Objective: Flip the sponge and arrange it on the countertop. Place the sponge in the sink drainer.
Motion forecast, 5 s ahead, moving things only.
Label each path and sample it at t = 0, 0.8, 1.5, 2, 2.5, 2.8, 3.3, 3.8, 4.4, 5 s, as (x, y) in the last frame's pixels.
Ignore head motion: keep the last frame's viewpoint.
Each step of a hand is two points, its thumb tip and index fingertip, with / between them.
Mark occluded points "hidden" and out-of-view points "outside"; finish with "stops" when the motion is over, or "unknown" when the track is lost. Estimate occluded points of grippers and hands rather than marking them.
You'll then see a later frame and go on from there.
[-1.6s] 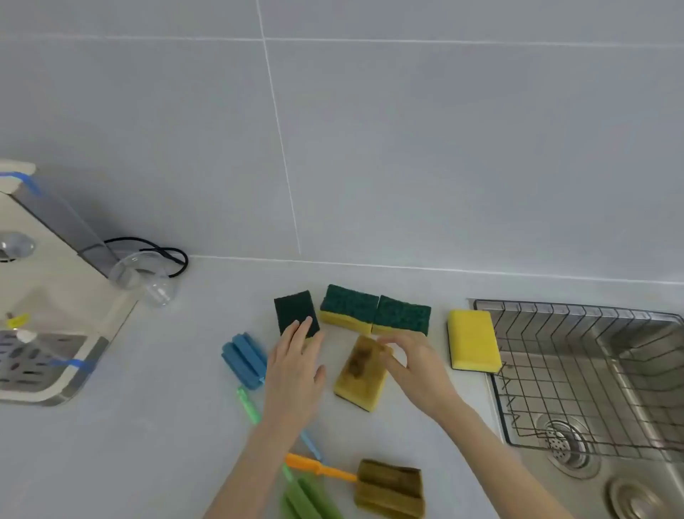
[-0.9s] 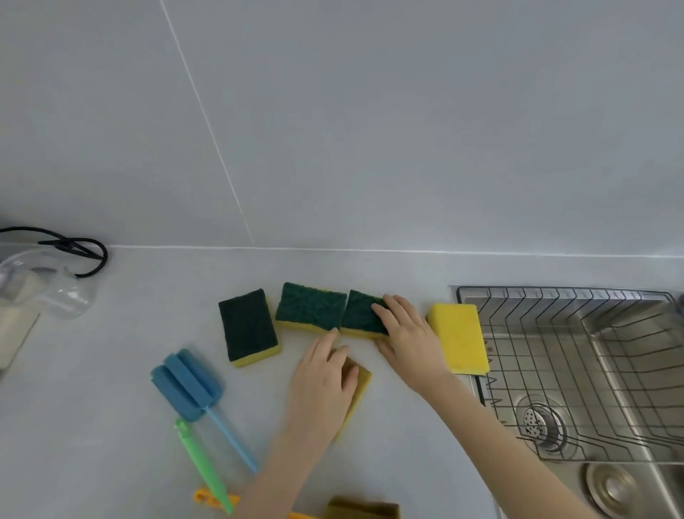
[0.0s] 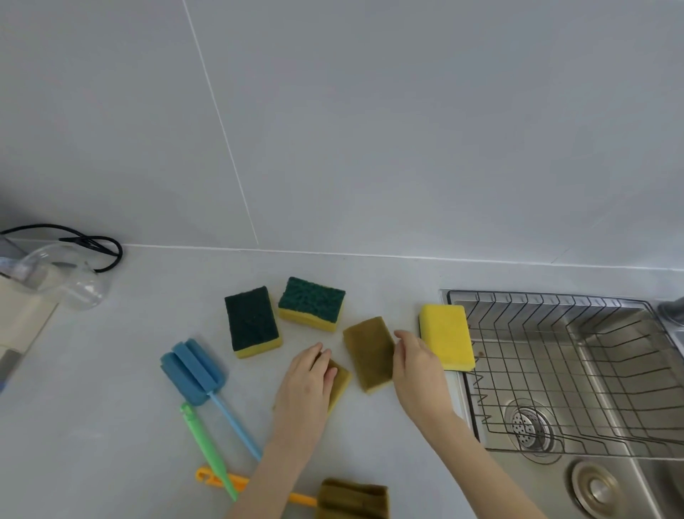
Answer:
yellow sponge with dark green pad: (252, 321) (251, 311) (264, 330) (261, 334) stops
brownish sponge with green pad: (370, 352) (359, 351) (359, 351) (359, 351) (359, 351) (369, 355) (426, 363) (648, 349) (572, 334) (546, 338)
yellow sponge with dark stain: (332, 385) (332, 385) (332, 385) (332, 385) (332, 385) (321, 385) (354, 368) (540, 348) (509, 330) (492, 334)
left hand: (332, 376)/(328, 355) (281, 358)/(266, 332) (247, 357)/(246, 324) (270, 357)/(256, 327) (283, 354)/(264, 322) (340, 405)/(322, 358) (369, 389)/(342, 341) (566, 367)/(527, 333) (526, 342)/(506, 317) (512, 352)/(500, 326)
right hand: (401, 344)/(397, 330) (326, 336)/(325, 311) (326, 315)/(319, 320) (313, 317)/(321, 295) (336, 315)/(336, 295) (357, 372)/(381, 333) (395, 369)/(415, 324) (569, 351)/(589, 318) (533, 347)/(545, 324) (525, 348)/(529, 329)

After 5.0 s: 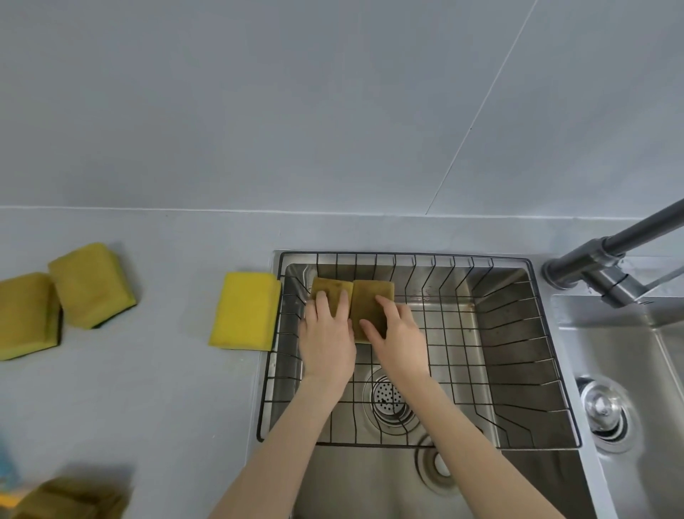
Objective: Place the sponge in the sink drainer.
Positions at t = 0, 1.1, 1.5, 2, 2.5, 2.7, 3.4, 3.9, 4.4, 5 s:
yellow sponge with dark green pad: (26, 316) (26, 316) (23, 308) (34, 286) (286, 280) (317, 290) (332, 298) stops
yellow sponge with green pad: (92, 285) (92, 285) (86, 282) (94, 266) (356, 275) (373, 286) (380, 300) stops
brownish sponge with green pad: (373, 309) (372, 335) stops
yellow sponge with dark stain: (331, 302) (331, 332) stops
left hand: (351, 323)/(343, 292) (3, 336)/outside (40, 327)/(6, 296) (47, 314)/(12, 282) (309, 322)/(284, 279) (338, 321)/(317, 288) (352, 331)/(338, 307) (316, 382)/(310, 336) (256, 446)/(241, 392) (268, 466)/(249, 429)
right hand: (363, 318)/(379, 295) (41, 327)/(37, 265) (58, 317)/(77, 282) (52, 301)/(85, 261) (323, 312)/(355, 275) (345, 319)/(374, 286) (354, 330)/(380, 304) (363, 336)/(403, 292) (203, 351)/(237, 276) (238, 360)/(251, 302)

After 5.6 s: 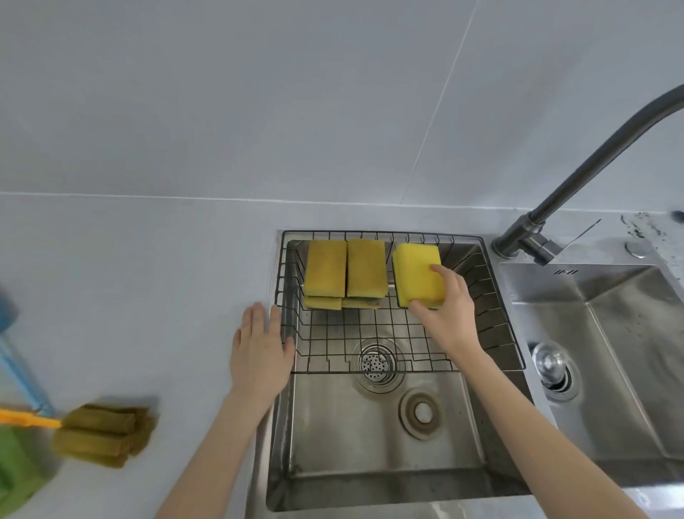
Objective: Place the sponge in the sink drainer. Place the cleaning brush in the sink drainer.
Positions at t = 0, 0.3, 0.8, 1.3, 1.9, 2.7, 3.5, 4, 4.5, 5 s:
bright yellow sponge: (418, 274) (412, 279) (400, 280) stops
orange-handled sponge brush: (62, 424) (62, 424) (62, 424) (62, 424) (62, 424) (73, 425) (109, 281) (309, 287) (365, 303) (351, 321)
left hand: (289, 331)/(272, 299) (288, 330)/(271, 299) (289, 331)/(272, 299) (288, 328)/(270, 297) (90, 401)/(96, 372) (55, 422)/(79, 404) (108, 277)/(114, 262) (299, 307)/(281, 269) (323, 321)/(334, 284) (316, 349)/(322, 326)
right hand: (412, 301)/(431, 264) (404, 301)/(422, 272) (391, 303)/(406, 275) (371, 272)/(377, 250) (252, 365)/(250, 334) (250, 376)/(247, 355) (268, 325)/(249, 315) (372, 333)/(366, 330) (430, 313)/(429, 312) (402, 318)/(406, 315)

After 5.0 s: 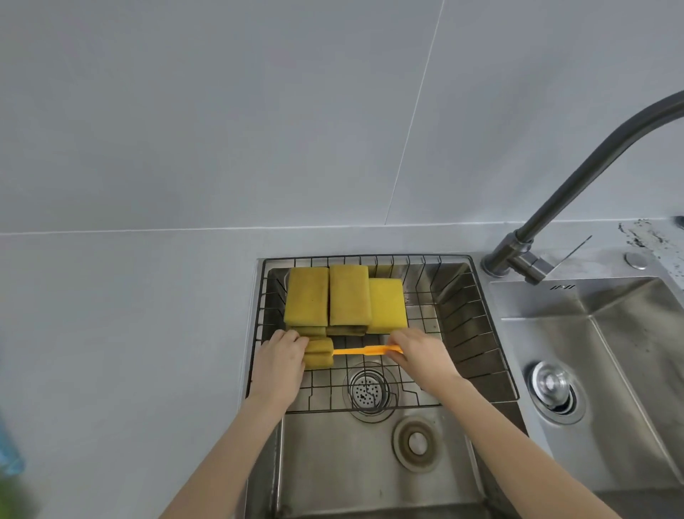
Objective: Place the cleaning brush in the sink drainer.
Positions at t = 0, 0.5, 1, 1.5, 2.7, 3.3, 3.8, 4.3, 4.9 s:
blue sponge brush: (7, 452) (7, 452) (7, 452) (7, 452) outside (210, 348) (329, 337) (390, 360) (376, 371)
left hand: (298, 384)/(304, 360) (301, 353)/(306, 346) (303, 352)/(301, 317) (135, 404)/(127, 360) (13, 410)/(14, 400) (144, 432)/(155, 408) (239, 341)/(257, 328) (327, 357)/(332, 355) (315, 369)/(316, 366)
right hand: (387, 347)/(392, 343) (381, 344)/(385, 341) (349, 344)/(341, 340) (224, 406)/(229, 369) (230, 402)/(230, 377) (231, 338)/(231, 328) (361, 353)/(378, 321) (427, 371)/(432, 347) (408, 377)/(415, 356)

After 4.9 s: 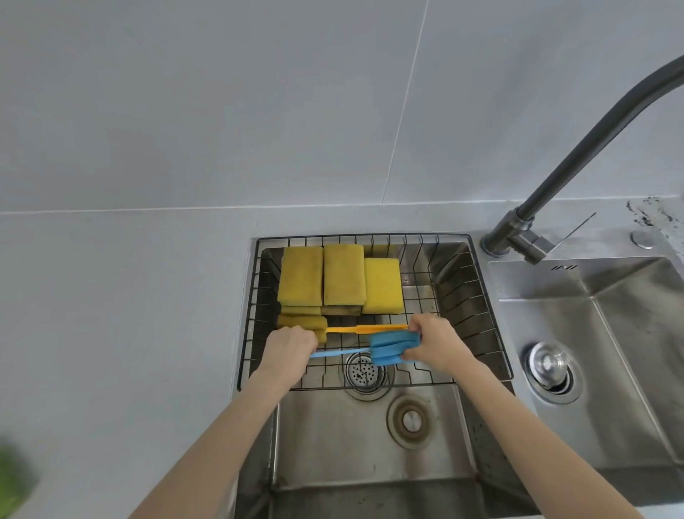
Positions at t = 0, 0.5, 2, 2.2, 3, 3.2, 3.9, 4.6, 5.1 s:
green sponge brush: (9, 482) (9, 482) (32, 387) (161, 337) (381, 328) (388, 329) (373, 326) (354, 239) (341, 319)
left hand: (309, 348)/(311, 345) (307, 352)/(312, 347) (41, 383)/(55, 395) (154, 340)/(174, 340) (290, 345)/(299, 326) (303, 353)/(312, 334) (310, 338)/(315, 323) (380, 314)/(390, 301) (306, 342)/(314, 300)
right hand: (402, 356)/(410, 335) (366, 329)/(367, 302) (216, 374)/(221, 343) (212, 349)/(201, 344) (422, 340)/(410, 323) (426, 335)/(414, 322) (405, 324)/(402, 310) (358, 285)/(360, 252) (386, 323)/(376, 305)

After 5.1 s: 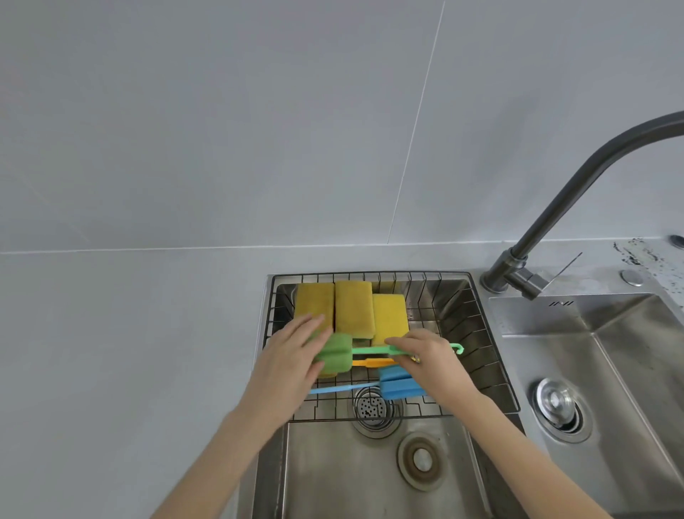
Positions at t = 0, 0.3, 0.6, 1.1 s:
green sponge brush: (353, 351) (344, 380) (342, 391) (343, 390)
left hand: (321, 372)/(329, 331) (318, 384)/(325, 358) (316, 391)/(322, 372) (323, 386)/(327, 357)
right hand: (395, 355)/(386, 337) (383, 381)/(378, 370) (375, 392)/(374, 383) (376, 382)/(370, 375)

